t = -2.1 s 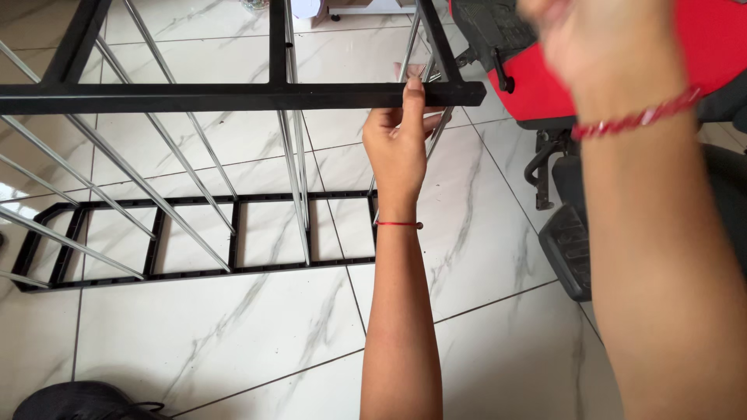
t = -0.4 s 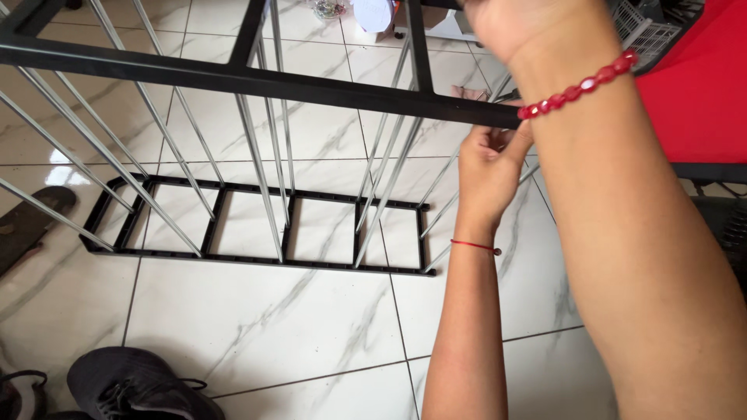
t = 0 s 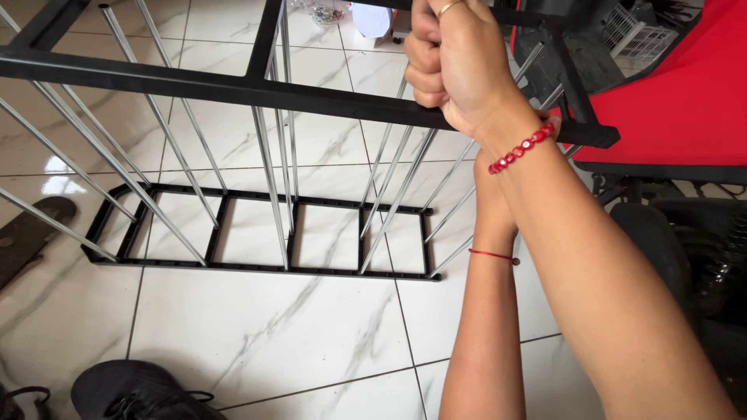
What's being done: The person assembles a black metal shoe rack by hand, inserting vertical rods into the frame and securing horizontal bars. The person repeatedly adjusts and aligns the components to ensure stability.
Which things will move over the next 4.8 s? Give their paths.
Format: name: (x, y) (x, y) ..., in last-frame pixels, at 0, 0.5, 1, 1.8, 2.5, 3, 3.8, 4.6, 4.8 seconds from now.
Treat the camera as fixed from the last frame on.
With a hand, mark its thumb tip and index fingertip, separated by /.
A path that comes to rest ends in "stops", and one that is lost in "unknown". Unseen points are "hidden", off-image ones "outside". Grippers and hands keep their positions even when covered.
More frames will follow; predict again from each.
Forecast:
black shoe rack with metal rods: (286, 140) (299, 141) (314, 181) (414, 232) (476, 209) (502, 213) (457, 224) (445, 228) (443, 227)
left hand: (542, 141)/(533, 140) (561, 151)/(544, 133) (544, 189)/(545, 163) (583, 255)/(591, 221) (503, 251)/(501, 221) (426, 248)/(415, 224) (444, 217)/(423, 178) (451, 185)/(461, 172) (447, 188)/(453, 171)
right hand: outside/(447, 35) (581, 37)/(571, 33) (577, 118)/(556, 108) (636, 182)/(641, 164) (629, 144)/(630, 123) (591, 174)/(592, 145) (534, 191)/(525, 158) (515, 197)/(509, 163) (511, 199)/(507, 166)

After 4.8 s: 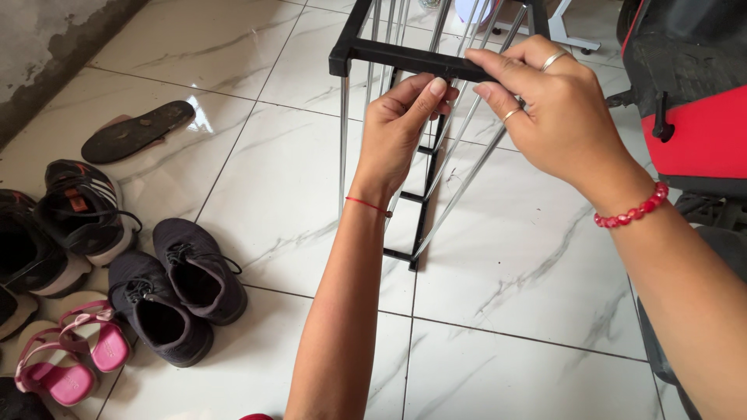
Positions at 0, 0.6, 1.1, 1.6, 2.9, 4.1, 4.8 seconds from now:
black shoe rack with metal rods: (426, 117) (421, 120) (410, 120) (414, 113) (412, 125) (384, 99) (353, 98)
left hand: (437, 86)/(452, 82) (403, 51)/(422, 71) (401, 53)/(419, 83) (397, 54)/(427, 84) (391, 138)/(387, 109) (342, 101)/(340, 83) (333, 80)/(320, 57)
right hand: (477, 92)/(475, 60) (520, 3)/(501, 34) outside/(464, 10) outside/(485, 10) (494, 60)/(494, 87) (371, 75)/(378, 51) (327, 70)/(321, 41)

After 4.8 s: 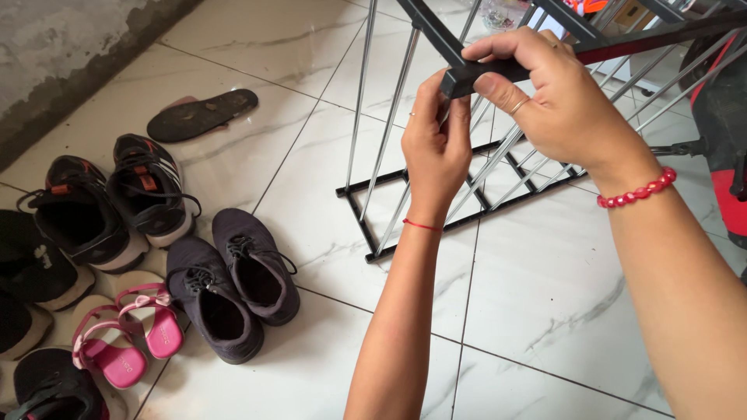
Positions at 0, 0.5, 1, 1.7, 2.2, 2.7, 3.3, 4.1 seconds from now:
black shoe rack with metal rods: (490, 117) (481, 120) (476, 117) (472, 114) (476, 114) (479, 111) stops
left hand: (465, 96)/(456, 71) (469, 93)/(453, 66) (453, 86)/(465, 79) (466, 91)/(454, 65) (465, 96)/(454, 70) (458, 99)/(460, 91) (461, 93)/(462, 76) (452, 84)/(474, 90)
right hand: (477, 86)/(476, 55) (473, 80)/(471, 54) (472, 79)/(470, 49) (470, 79)/(470, 50) (473, 82)/(470, 56) (473, 104)/(466, 56) (476, 91)/(468, 51) (476, 96)/(461, 49)

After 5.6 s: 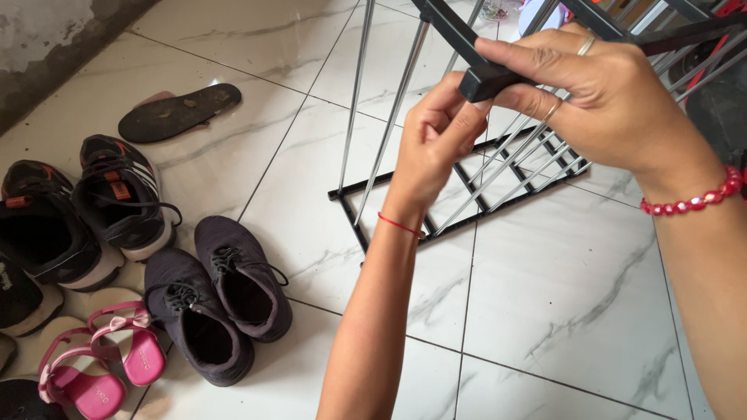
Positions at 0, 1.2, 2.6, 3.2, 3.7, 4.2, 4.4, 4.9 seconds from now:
black shoe rack with metal rods: (496, 111) (505, 108) (516, 104) (524, 100) (537, 99) (533, 107) (526, 110) (512, 106)
left hand: (481, 99)/(491, 97) (488, 105)/(498, 98) (486, 103)/(486, 106) (486, 102)/(480, 107) (464, 91)/(484, 103) (479, 136)/(486, 115) (467, 145)/(482, 136) (419, 173)/(424, 201)
right hand: (497, 103)/(483, 52) (504, 108)/(489, 54) (501, 101)/(497, 52) (502, 109)/(493, 52) (510, 114)/(495, 59) outside outside outside

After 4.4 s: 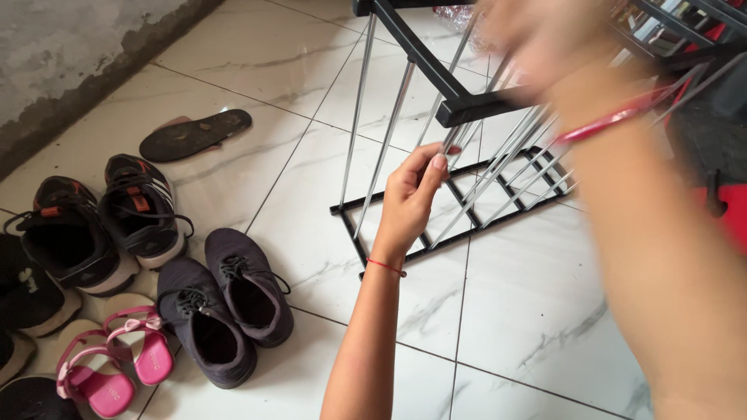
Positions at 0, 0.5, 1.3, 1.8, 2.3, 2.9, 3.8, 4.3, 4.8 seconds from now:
black shoe rack with metal rods: (490, 128) (484, 127) (473, 131) (475, 126) (474, 121) (469, 125) (472, 124) (482, 130) (506, 132)
left hand: (443, 158)/(457, 151) (407, 185)/(411, 210) (414, 73)/(420, 55) (422, 70)/(436, 72) (421, 80)/(433, 70) (419, 74)/(436, 75) (419, 75)/(419, 66) (414, 87)/(410, 77) (391, 229)/(390, 207)
right hand: outside/(466, 22) outside/(528, 6) (448, 23)/(435, 14) (428, 48)/(423, 36) outside outside outside/(437, 21) (510, 32)/(498, 80) (602, 97)/(591, 68)

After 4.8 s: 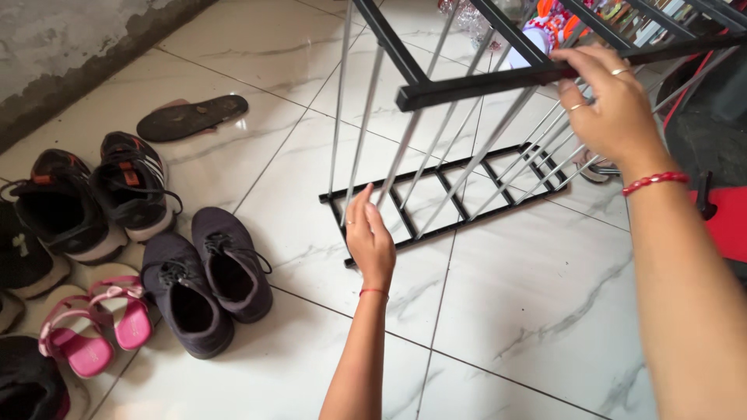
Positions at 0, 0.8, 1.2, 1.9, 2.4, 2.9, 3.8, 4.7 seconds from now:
black shoe rack with metal rods: (479, 117) (499, 141) (519, 147) (531, 151) (518, 143) (517, 134) (510, 131) (512, 130)
left hand: (369, 207)/(369, 186) (357, 202)/(349, 179) (343, 179)/(337, 179) (488, 87)/(483, 72) (479, 90)/(476, 70) (477, 90)/(477, 82) (471, 88)/(476, 99) (469, 77)/(465, 100)
right hand: (566, 86)/(557, 58) (549, 87)/(545, 67) (537, 84)/(536, 65) (529, 87)/(532, 60) (513, 94)/(516, 63) (503, 92)/(510, 56) stops

